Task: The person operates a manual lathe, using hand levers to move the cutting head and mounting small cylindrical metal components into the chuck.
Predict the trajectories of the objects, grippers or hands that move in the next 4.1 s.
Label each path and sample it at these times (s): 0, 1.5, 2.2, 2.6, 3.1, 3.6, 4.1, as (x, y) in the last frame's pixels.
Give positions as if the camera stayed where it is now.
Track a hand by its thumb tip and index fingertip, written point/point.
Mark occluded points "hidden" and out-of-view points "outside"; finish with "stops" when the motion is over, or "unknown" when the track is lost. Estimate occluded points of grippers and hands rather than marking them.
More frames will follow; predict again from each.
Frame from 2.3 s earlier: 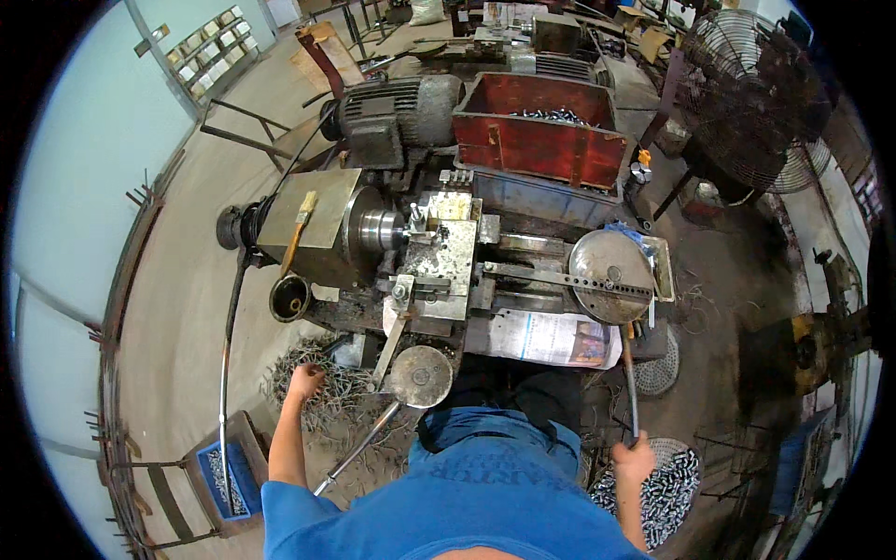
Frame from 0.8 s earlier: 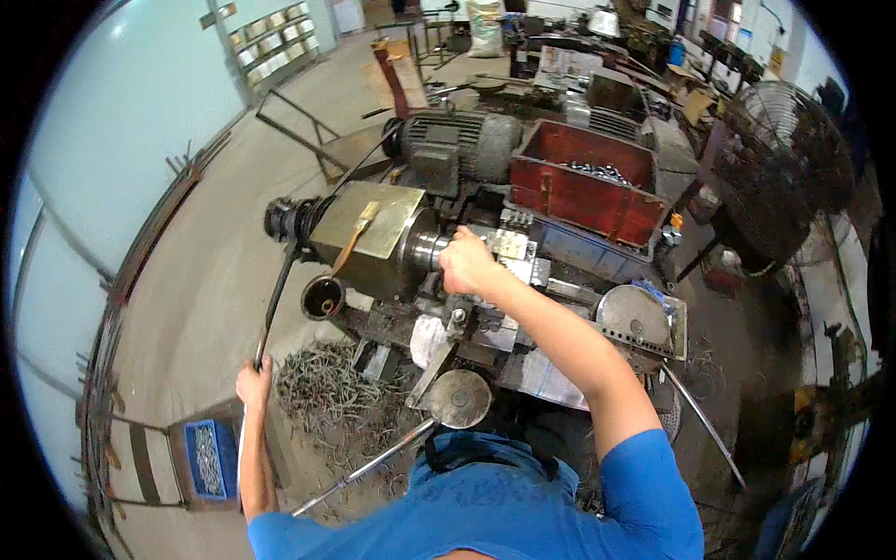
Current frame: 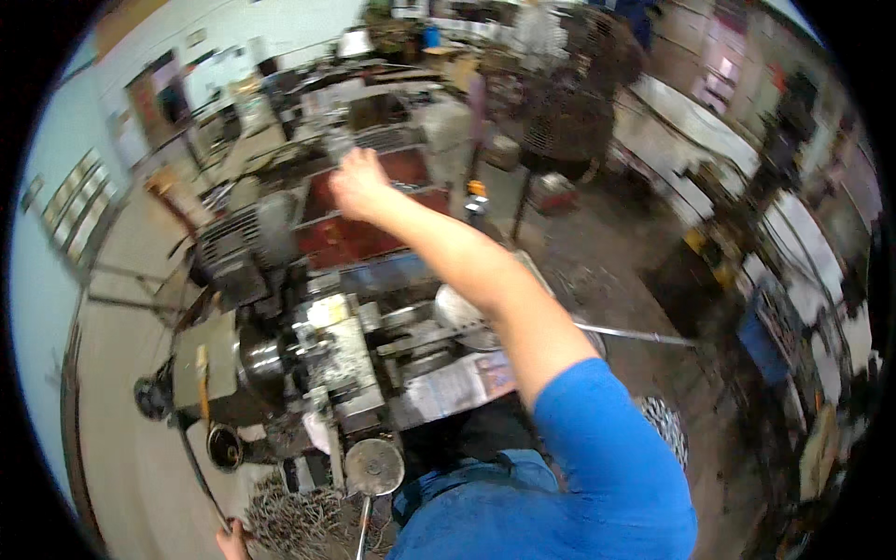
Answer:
long curved chuck lever: (207, 490) (179, 471) (220, 523) stops
small cylindrical metal part: hidden (623, 439) (477, 389) (348, 411) (336, 411) (308, 338) (309, 334)
left hand: (232, 517)/(230, 520) (217, 517)/(218, 518) (296, 436)/(281, 421) (348, 429)/(343, 434) (330, 430)/(326, 433) (219, 537)/(209, 529) (258, 552)/(247, 549)
right hand: (345, 197)/(345, 187) (622, 446)/(624, 444) (499, 425)/(479, 398) (386, 453)/(350, 438) (366, 442)/(333, 434) (317, 365)/(316, 354) (318, 367)/(313, 355)

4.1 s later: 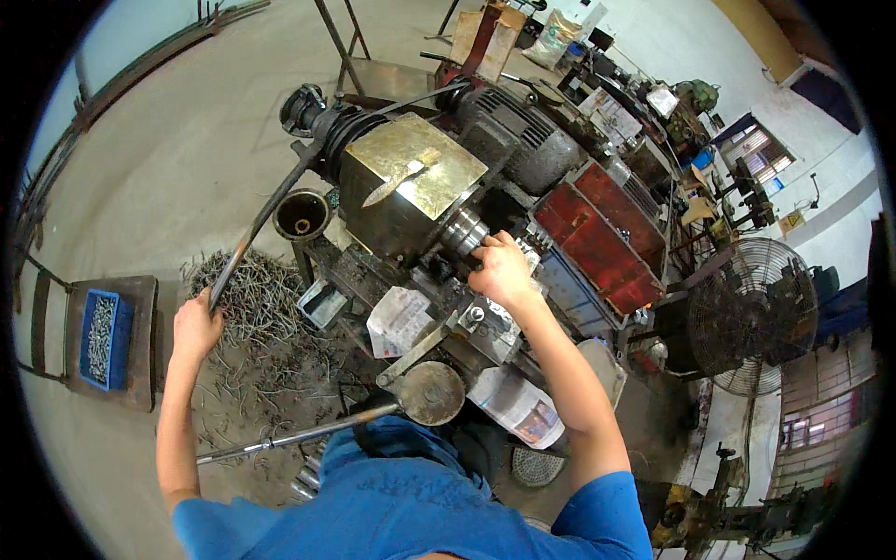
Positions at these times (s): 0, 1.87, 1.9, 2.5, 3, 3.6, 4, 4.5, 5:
long curved chuck lever: (231, 266) (210, 221) (210, 221) (210, 221) (210, 221) (210, 246) (236, 257) (245, 227) (269, 162)
steel feed lever on large disc: hidden (547, 469) (547, 468) (608, 479) (630, 486) stops
lathe tool carriage: (493, 315) (467, 280) (467, 279) (469, 283) (500, 297) stops
small cylindrical metal part: (486, 244) (461, 241) (461, 241) (461, 241) (461, 241) (470, 234) (485, 244) hidden hidden
left hand: (213, 312)/(206, 298) (255, 329)/(253, 328) (256, 326)/(256, 326) (307, 291)/(291, 282) (310, 307)/(296, 297) (215, 254)/(197, 256) (235, 279)/(223, 274) (239, 253)/(235, 257) (227, 225)/(227, 225)
right hand: (475, 275)/(481, 264) (513, 516)/(520, 514) (512, 516)/(520, 514) (605, 482)/(624, 473) (599, 407)/(614, 386) (468, 270)/(472, 259) (488, 269)/(501, 258) (638, 320)/(652, 291) (531, 545)/(529, 550)

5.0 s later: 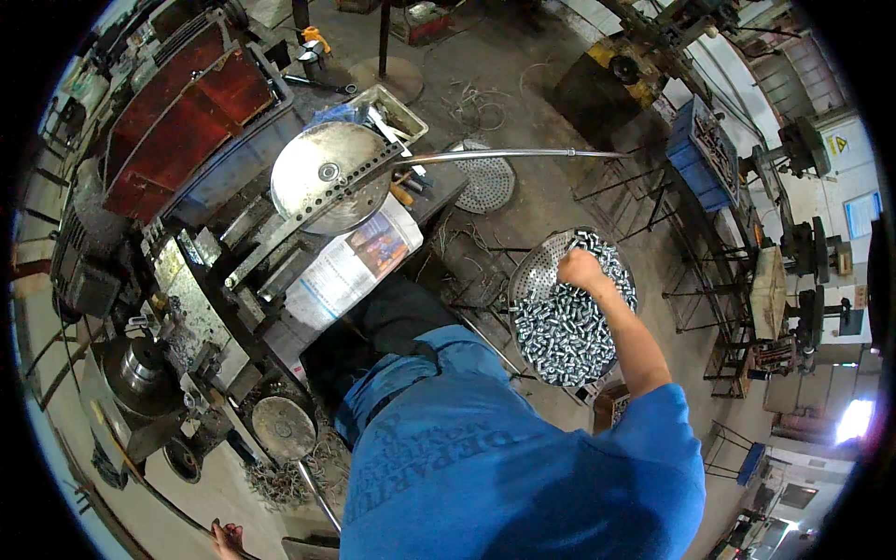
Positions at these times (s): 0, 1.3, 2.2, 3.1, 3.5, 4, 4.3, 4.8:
long curved chuck lever: (157, 494) outside outside (212, 547) stops
steel feed lever on large disc: (525, 153) (525, 153) (525, 153) (525, 153) (525, 153) (511, 153) (474, 213) (448, 242)
lathe tool carriage: (193, 308) (193, 308) (193, 308) (193, 308) (193, 308) (235, 272) (222, 289) (213, 300)
small cylindrical metal part: hidden (231, 408) (154, 324) (153, 330) (157, 339) stops
left hand: (211, 520)/(212, 516) (215, 408)/(249, 402) (215, 550)/(200, 547) outside (262, 442)/(248, 444) (249, 467)/(242, 467) (282, 494)/(278, 493) (259, 477)/(257, 478)
right hand: (563, 267)/(569, 269) (274, 424)/(237, 427) (180, 337)/(173, 328) (176, 347)/(170, 333) (251, 279)/(223, 267) (523, 164)/(523, 151) (518, 252)/(525, 237) (488, 297)/(498, 279)

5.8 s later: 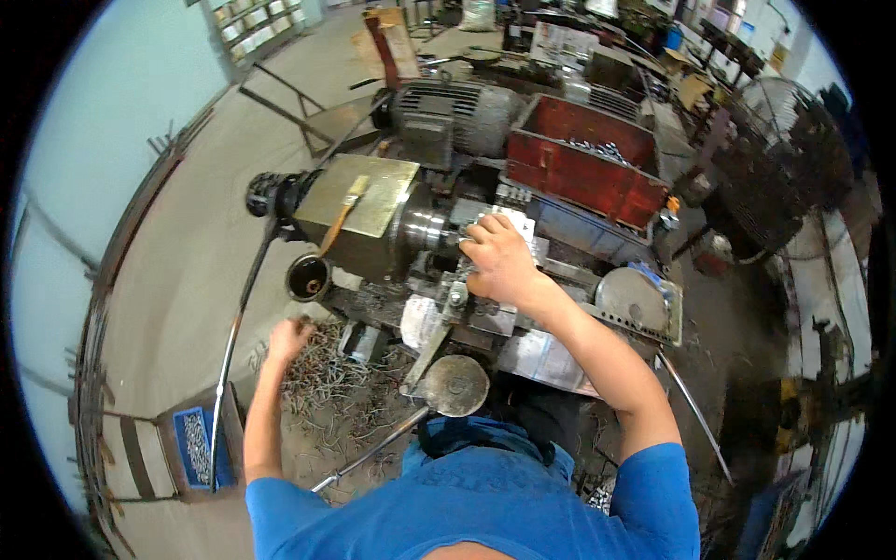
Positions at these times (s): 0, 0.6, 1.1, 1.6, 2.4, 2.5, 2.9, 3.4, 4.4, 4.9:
long curved chuck lever: (235, 329) (264, 332) (268, 308) (267, 277) (391, 335) (391, 335) (391, 335) (391, 335) (254, 340) (222, 314)
small cylindrical metal part: (454, 234) (446, 231) (606, 120) hidden hidden hidden hidden hidden hidden hidden
small cylindrical metal part: hidden hidden hidden hidden (634, 430) (606, 396) (502, 348) (474, 329) (460, 232) (455, 233)
left hand: (310, 329)/(305, 321) (276, 356)/(260, 365) (277, 330)/(276, 332) (254, 325)/(253, 328) (309, 306)/(312, 294) (406, 323)/(412, 318) (486, 335)/(502, 354) (478, 332)/(475, 341) (260, 373)/(251, 368) (240, 317)/(228, 308)
right hand: (477, 273)/(471, 251) (450, 260)/(452, 253) (623, 154)/(615, 108) (669, 472)/(673, 464) (630, 450)/(630, 431) (605, 429)/(601, 403) (521, 392)/(505, 359) (488, 373)/(475, 347) (465, 258)/(468, 246) (482, 269)/(467, 244)

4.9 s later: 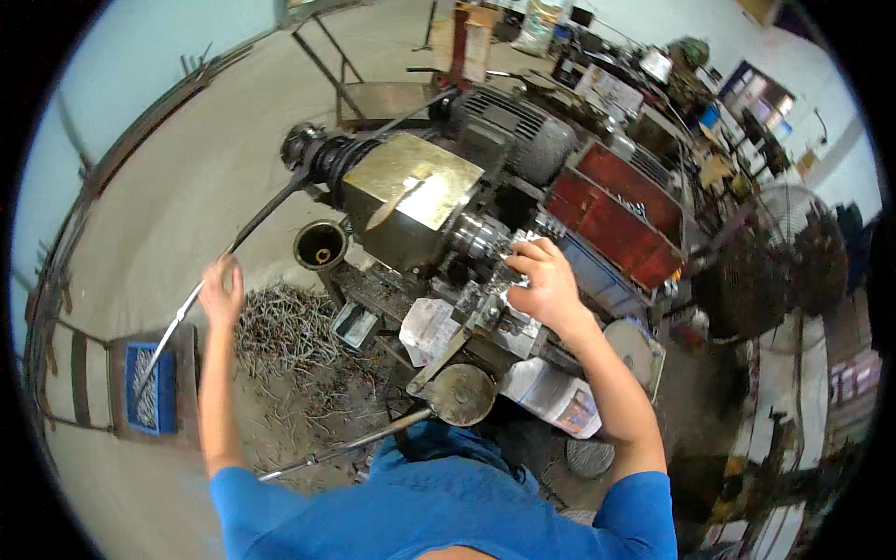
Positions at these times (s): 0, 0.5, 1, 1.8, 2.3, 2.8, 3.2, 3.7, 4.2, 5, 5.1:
long curved chuck lever: (224, 259) (234, 276) (234, 276) (234, 276) (234, 276) (234, 276) (268, 287) (267, 275) (267, 252) (295, 250) (295, 250)
steel feed lever on large disc: hidden (661, 466) (609, 459) (648, 465) (659, 465) stops
lathe tool carriage: (507, 301) (507, 301) (503, 285) (500, 282) (520, 294) stops
small cylindrical metal part: (505, 245) (505, 245) (505, 245) (505, 245) (505, 245) (487, 242) (484, 241) (581, 206) hidden hidden hidden
left hand: (237, 267)/(227, 254) (328, 321)/(325, 314) (294, 354)/(291, 351) (331, 316)/(319, 311) (343, 335)/(327, 325) (215, 265)/(211, 271) (265, 308)/(247, 321) (266, 303)/(257, 305) (260, 286)/(257, 286) (318, 287)/(316, 264) (317, 289)/(316, 267)
right hand: (518, 289)/(510, 262) (641, 431)/(652, 413) (594, 502)/(606, 497) (647, 472)/(665, 457) (624, 390)/(636, 365) (486, 276)/(488, 264) (479, 267)/(482, 261) (574, 235)/(580, 225) (679, 392)/(688, 370) (576, 536)/(578, 536) (578, 537)/(581, 537)

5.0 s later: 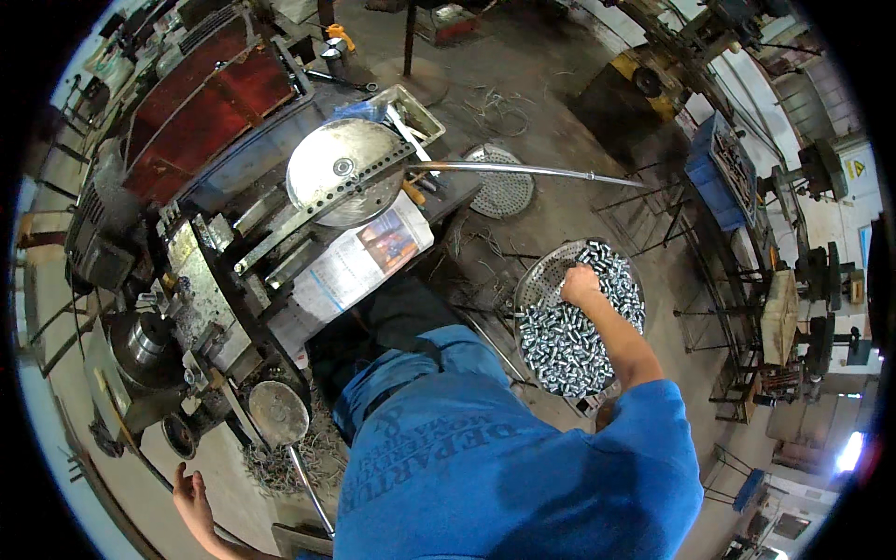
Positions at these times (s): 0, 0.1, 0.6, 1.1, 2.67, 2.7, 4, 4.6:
long curved chuck lever: (168, 486) (168, 486) (168, 486) (168, 486) (218, 500) (213, 500) (206, 526) (206, 526)
steel feed lever on large disc: (539, 169) (539, 169) (539, 169) (539, 169) hidden hidden (529, 177) (470, 244)
lathe tool carriage: (204, 291) (204, 291) (204, 291) (204, 291) (204, 291) (204, 291) (251, 262) (224, 280)
small cylindrical metal part: (566, 284) (568, 281) (355, 280) (286, 307) (201, 246) (203, 241) (190, 291) (190, 291)
left hand: (195, 474)/(181, 464) (196, 475)/(182, 465) (221, 392)/(220, 380) (225, 381)/(249, 390) (245, 529)/(237, 529) (244, 532)/(237, 531) (255, 469)/(256, 473) (269, 467)/(265, 463)
right hand: (568, 285)/(572, 280) (570, 285)/(574, 280) (377, 348)/(335, 319) (287, 398)/(240, 386) (182, 317)/(178, 305) (183, 316)/(178, 304) (545, 197)/(548, 180) (503, 311)/(509, 285)

